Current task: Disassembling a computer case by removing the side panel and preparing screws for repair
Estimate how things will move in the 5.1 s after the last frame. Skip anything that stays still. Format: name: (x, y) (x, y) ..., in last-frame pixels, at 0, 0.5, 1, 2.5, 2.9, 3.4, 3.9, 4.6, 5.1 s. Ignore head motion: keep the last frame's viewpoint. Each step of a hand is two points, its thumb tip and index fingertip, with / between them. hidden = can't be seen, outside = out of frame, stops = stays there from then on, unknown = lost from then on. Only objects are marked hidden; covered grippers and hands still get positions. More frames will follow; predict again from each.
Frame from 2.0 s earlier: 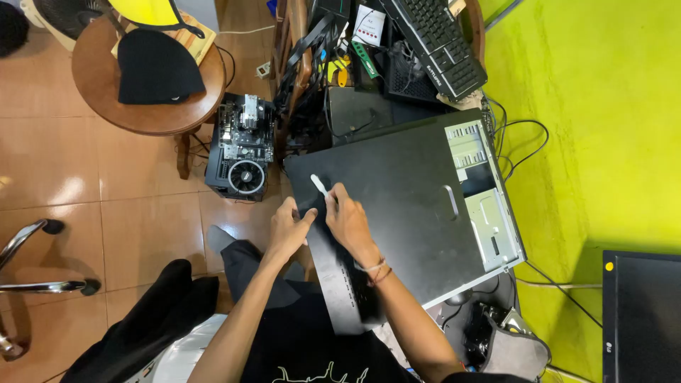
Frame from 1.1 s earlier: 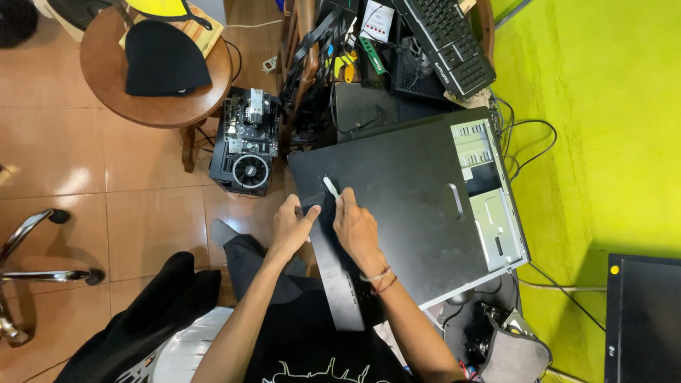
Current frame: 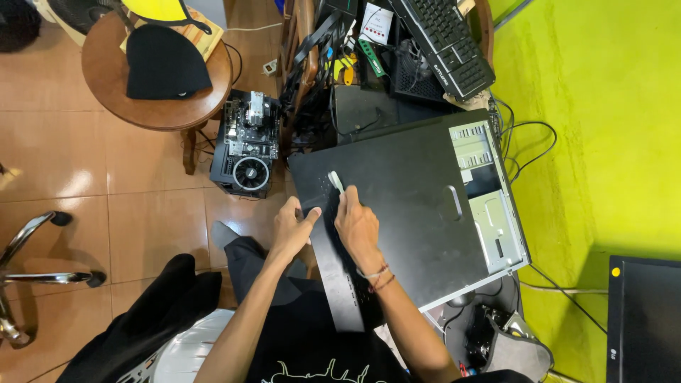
white toothbrush: (340, 189) (334, 199) (329, 202) (359, 242) (354, 233) (351, 206) (352, 223) (348, 213) (350, 226)
left hand: (317, 212)/(306, 219) (317, 211)/(305, 219) (317, 211)/(306, 218) (316, 209)/(305, 215) (329, 217)/(322, 225) (328, 218)/(320, 222) (327, 216)/(320, 225) (332, 218)/(319, 214) (331, 219)/(324, 220)
right hand: (341, 198)/(345, 204) (334, 207)/(339, 212) (330, 211)/(333, 216) (360, 252)/(363, 257) (357, 248)/(360, 238) (356, 219)/(356, 216) (357, 234)/(356, 232) (349, 223)/(348, 219) (352, 238)/(350, 234)

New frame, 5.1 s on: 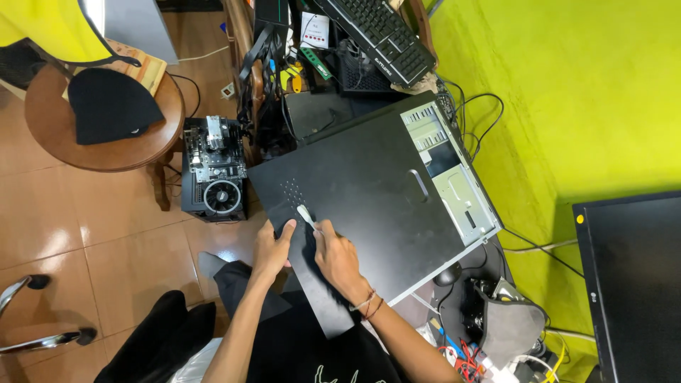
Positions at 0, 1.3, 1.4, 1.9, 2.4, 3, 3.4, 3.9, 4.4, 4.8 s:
white toothbrush: (313, 223) (307, 216) (303, 206) (297, 208) (301, 215) (303, 213) (304, 206) (305, 197) (300, 188) (311, 231)
left hand: (291, 220)/(288, 223) (290, 220)/(282, 221) (290, 220)/(281, 221) (289, 220)/(277, 221) stops
right hand: (317, 235)/(315, 231) (311, 225)/(311, 221) (305, 213)/(305, 209) (299, 214)/(300, 211) (305, 225)/(307, 221) (306, 222)/(308, 218) (306, 215)/(308, 212) (307, 205)/(308, 202) (303, 195)/(304, 193) (315, 240)/(318, 240)

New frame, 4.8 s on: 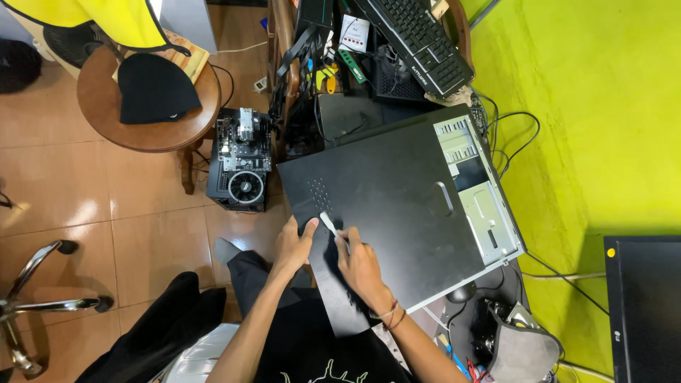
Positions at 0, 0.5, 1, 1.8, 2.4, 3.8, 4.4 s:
white toothbrush: (334, 231) (318, 193) (326, 214) (324, 202) (322, 203) (344, 216) (331, 223)
black computer case side panel: (382, 221) (383, 224) (385, 224) (390, 228) (395, 229) (389, 223) (386, 216)
left hand: (314, 219)/(299, 216) (313, 219)/(300, 218) (314, 220)/(303, 224) (314, 231)/(306, 240) (315, 232)/(306, 239) (316, 211)/(294, 205) (311, 188)/(311, 155)
right hand: (337, 240)/(339, 241) (319, 202)/(321, 200) (329, 225)/(330, 222) (325, 215)/(327, 211) (324, 214)/(326, 211) (350, 223)/(352, 218) (334, 225)/(337, 222)

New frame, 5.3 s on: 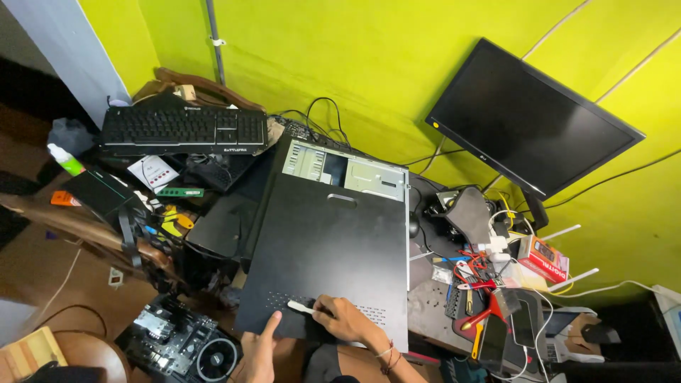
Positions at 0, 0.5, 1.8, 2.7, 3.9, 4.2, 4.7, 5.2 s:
white toothbrush: (309, 311) (312, 296) (325, 249) stops
black computer case side panel: (330, 255) (334, 264) (340, 246) (341, 228) (342, 198) (340, 198) (339, 192) (340, 191)
left hand: (276, 312)/(271, 313) (295, 324)/(304, 342) (328, 255)/(318, 225) (319, 205)/(309, 189) (318, 185)/(309, 168) stops
right hand: (315, 313)/(317, 314) (329, 305)/(320, 300) (336, 255)/(343, 225) (348, 197)/(355, 181) (346, 184)/(354, 174) (342, 134)/(343, 136) (339, 169)/(330, 164) (341, 136)/(348, 144)

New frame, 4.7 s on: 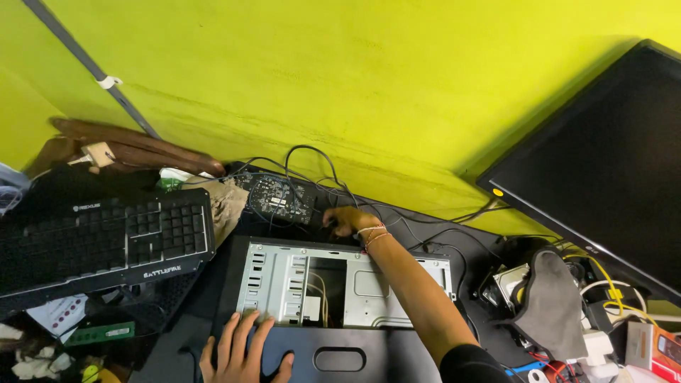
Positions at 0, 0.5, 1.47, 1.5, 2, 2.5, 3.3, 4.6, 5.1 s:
black computer case side panel: (330, 364) (330, 361) (321, 382) outside outside outside outside outside outside
left hand: (290, 348)/(273, 319) (289, 346)/(271, 318) (282, 354)/(265, 323) (282, 355)/(265, 323) outside outside outside outside outside
right hand: (338, 231)/(326, 225) (334, 198)/(347, 205) (333, 315)/(330, 295) (329, 348)/(324, 328) outside outside outside outside outside

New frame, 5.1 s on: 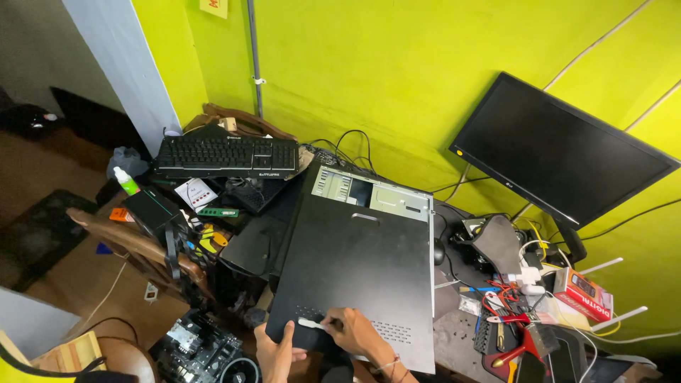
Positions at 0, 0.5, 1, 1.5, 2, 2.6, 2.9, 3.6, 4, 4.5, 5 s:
white toothbrush: (318, 326) (320, 321) (319, 311) (312, 312) (313, 322) (322, 323) (315, 322) (314, 322) (316, 315) (308, 320) (315, 310)
right hand: (326, 327)/(324, 328) (330, 322)/(326, 321) (331, 314)/(328, 314) (326, 315)/(319, 317) (325, 326)/(321, 324) (336, 325)/(333, 327) (327, 324)/(325, 325) (327, 324)/(323, 326) (327, 318)/(326, 322) (319, 322)/(319, 325) (323, 313)/(325, 315)

